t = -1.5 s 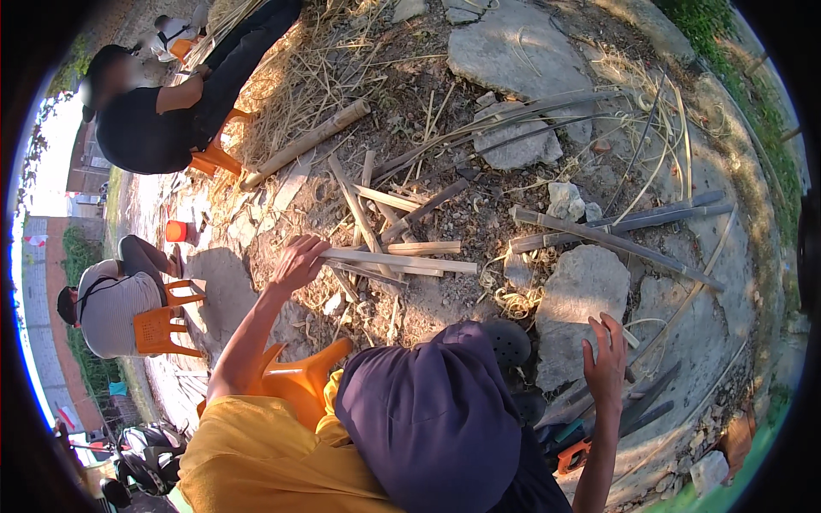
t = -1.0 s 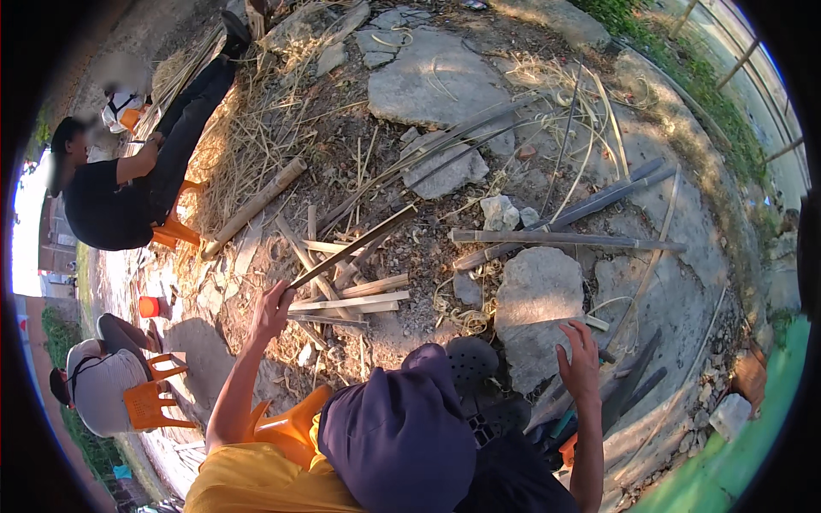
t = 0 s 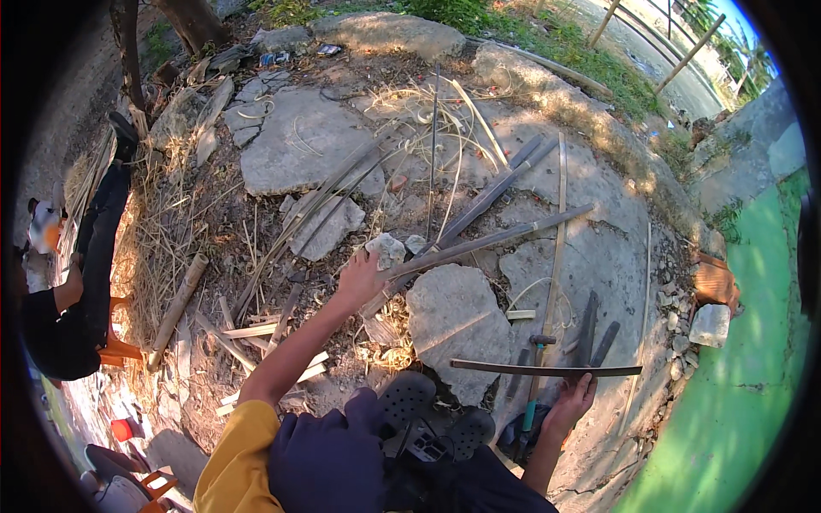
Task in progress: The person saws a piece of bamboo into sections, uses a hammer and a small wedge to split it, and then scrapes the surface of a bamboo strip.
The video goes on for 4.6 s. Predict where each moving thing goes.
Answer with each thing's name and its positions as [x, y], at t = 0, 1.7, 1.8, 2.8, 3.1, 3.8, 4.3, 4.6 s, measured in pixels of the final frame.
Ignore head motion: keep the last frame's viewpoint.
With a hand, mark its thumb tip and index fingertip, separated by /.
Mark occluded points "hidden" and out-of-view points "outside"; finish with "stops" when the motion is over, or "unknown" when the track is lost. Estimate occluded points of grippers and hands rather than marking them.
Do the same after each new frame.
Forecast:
short bamboo strip: [545, 371] [481, 329] [481, 330] [485, 323] [480, 320] [467, 317] [459, 323] [459, 331]
long dark bamboo strip: [490, 240] [508, 291] [508, 292] [511, 286] [509, 280] [508, 279] [519, 303] [523, 320]
left hand: [383, 276]/[372, 256] [434, 370]/[440, 374] [434, 369]/[440, 374] [435, 370]/[439, 368] [435, 370]/[439, 369] [416, 356]/[420, 356] [383, 344]/[382, 343] [393, 339]/[393, 326]
right hand: [589, 372]/[588, 365] [515, 296]/[512, 295] [515, 296]/[512, 295] [511, 295]/[510, 297] [509, 301]/[521, 293] [505, 290]/[493, 282] [496, 314]/[492, 307] [503, 328]/[500, 320]

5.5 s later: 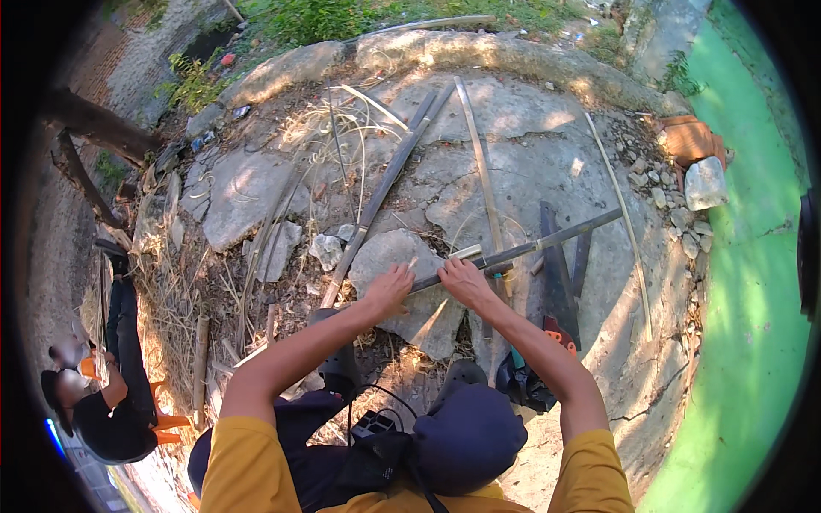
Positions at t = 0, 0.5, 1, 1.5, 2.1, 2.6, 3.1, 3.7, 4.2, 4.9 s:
short bamboo strip: [439, 278] [431, 288] [436, 284] [434, 288] [426, 297] [431, 290] stops
hand saw with orange handle: [557, 285] [557, 285] [557, 285] [565, 299] [571, 310] [552, 292] [506, 301] [506, 304] [511, 298] [511, 278]
left hand: [410, 308]/[410, 279] [409, 305]/[410, 290] [438, 297]/[431, 269] [458, 264]/[455, 268] [462, 260]/[460, 262] [459, 255]/[456, 260] [462, 259]/[457, 267] stops
right hand: [450, 276]/[450, 272] [451, 280]/[451, 274] [452, 284]/[446, 273] [535, 333]/[546, 323] [559, 363]/[562, 365] [548, 389]/[551, 371] [522, 369]/[526, 359] [531, 371]/[529, 358] [534, 359]/[529, 344] [534, 341]/[534, 320]

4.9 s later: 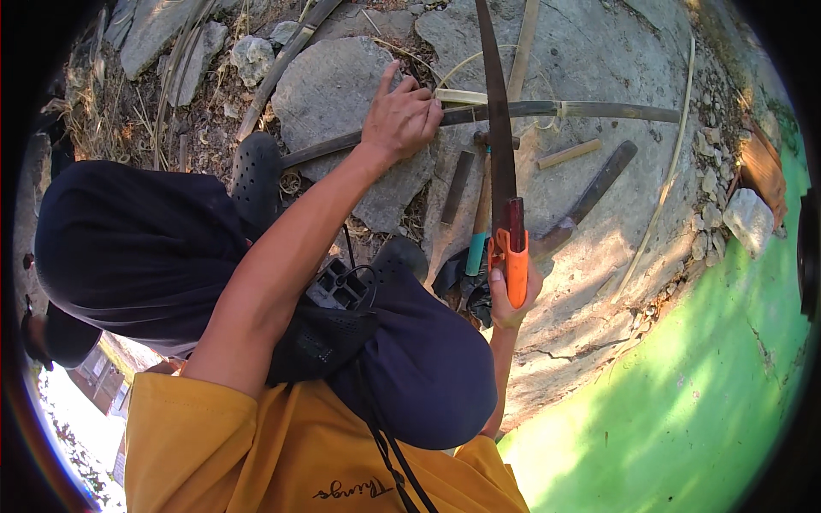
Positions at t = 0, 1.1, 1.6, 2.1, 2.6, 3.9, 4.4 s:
hand saw with orange handle: [502, 154] [485, 129] [485, 109] [482, 143] [508, 157] [489, 168] [482, 159]
right hand: [496, 268]/[508, 233] [487, 237]/[493, 210] [488, 223]/[489, 208] [484, 259]/[491, 228] [499, 279]/[506, 251] [492, 275]/[489, 258] [483, 271]/[485, 276]

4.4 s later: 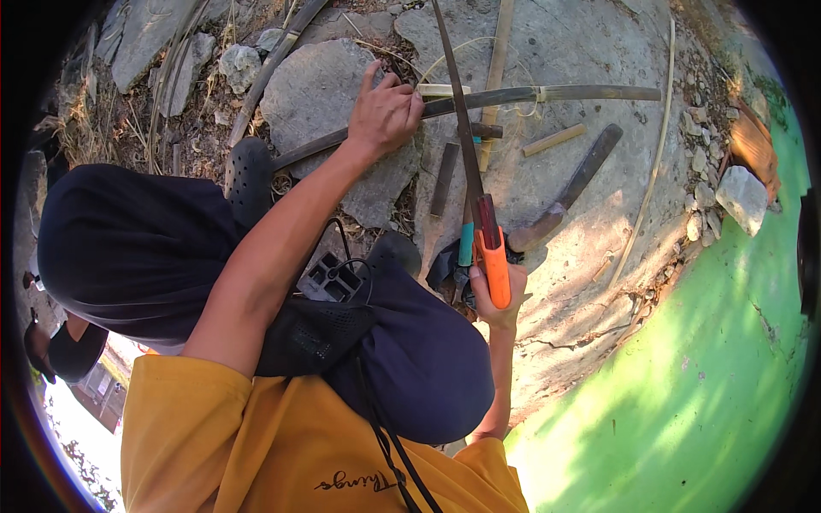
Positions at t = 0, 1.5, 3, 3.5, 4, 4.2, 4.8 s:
hand saw with orange handle: [468, 151] [474, 160] [462, 132] [470, 177] [458, 109] [461, 136] [457, 100]
right hand: [475, 260]/[477, 265] [468, 263]/[472, 261] [454, 246]/[458, 230] [457, 271]/[458, 255] [452, 222]/[461, 230] [454, 255]/[456, 251] [450, 222]/[461, 231]

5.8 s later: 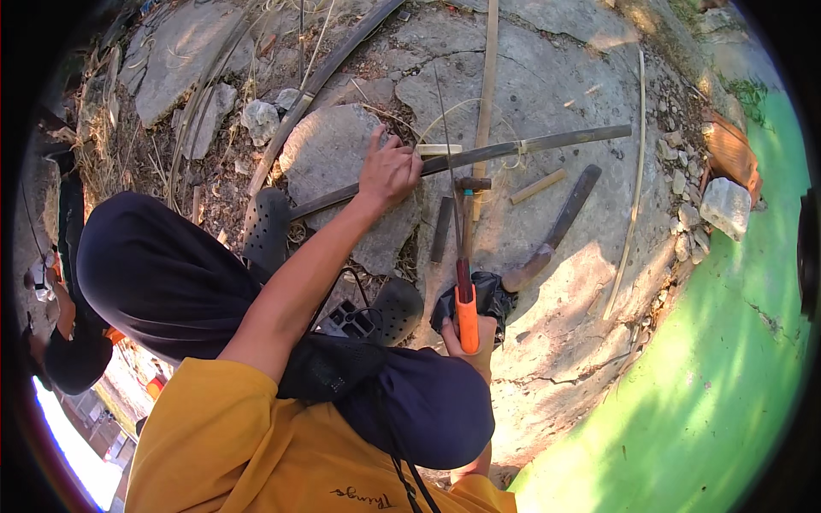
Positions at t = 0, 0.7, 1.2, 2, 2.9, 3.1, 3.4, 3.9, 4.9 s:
hand saw with orange handle: [455, 212] [452, 160] [457, 202] [480, 187] [461, 199] [449, 157] [459, 180] [449, 151] [457, 203]
right hand: [446, 305]/[452, 309] [445, 277]/[450, 275] [451, 301]/[459, 306] [477, 299]/[484, 302] [469, 297]/[478, 302] [454, 259]/[466, 267] [462, 277]/[471, 286] [445, 248]/[457, 259] [455, 292]/[463, 297]

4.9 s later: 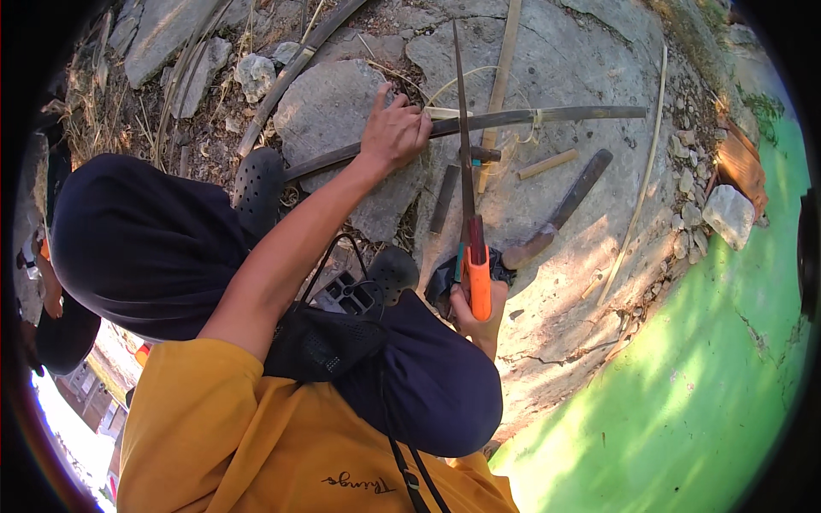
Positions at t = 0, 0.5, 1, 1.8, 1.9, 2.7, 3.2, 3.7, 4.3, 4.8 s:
hand saw with orange handle: [467, 177] [464, 122] [454, 148] [459, 170] [460, 172] [457, 164] [449, 145] [469, 181] [458, 132] [461, 172]
right hand: [457, 270]/[465, 276] [450, 231]/[460, 240] [440, 236]/[449, 238] [454, 193]/[468, 172] [454, 199]/[467, 177] [439, 238]/[450, 222] [433, 234]/[442, 230] [454, 269]/[455, 273] [447, 238]/[451, 245] [445, 273]/[447, 267]

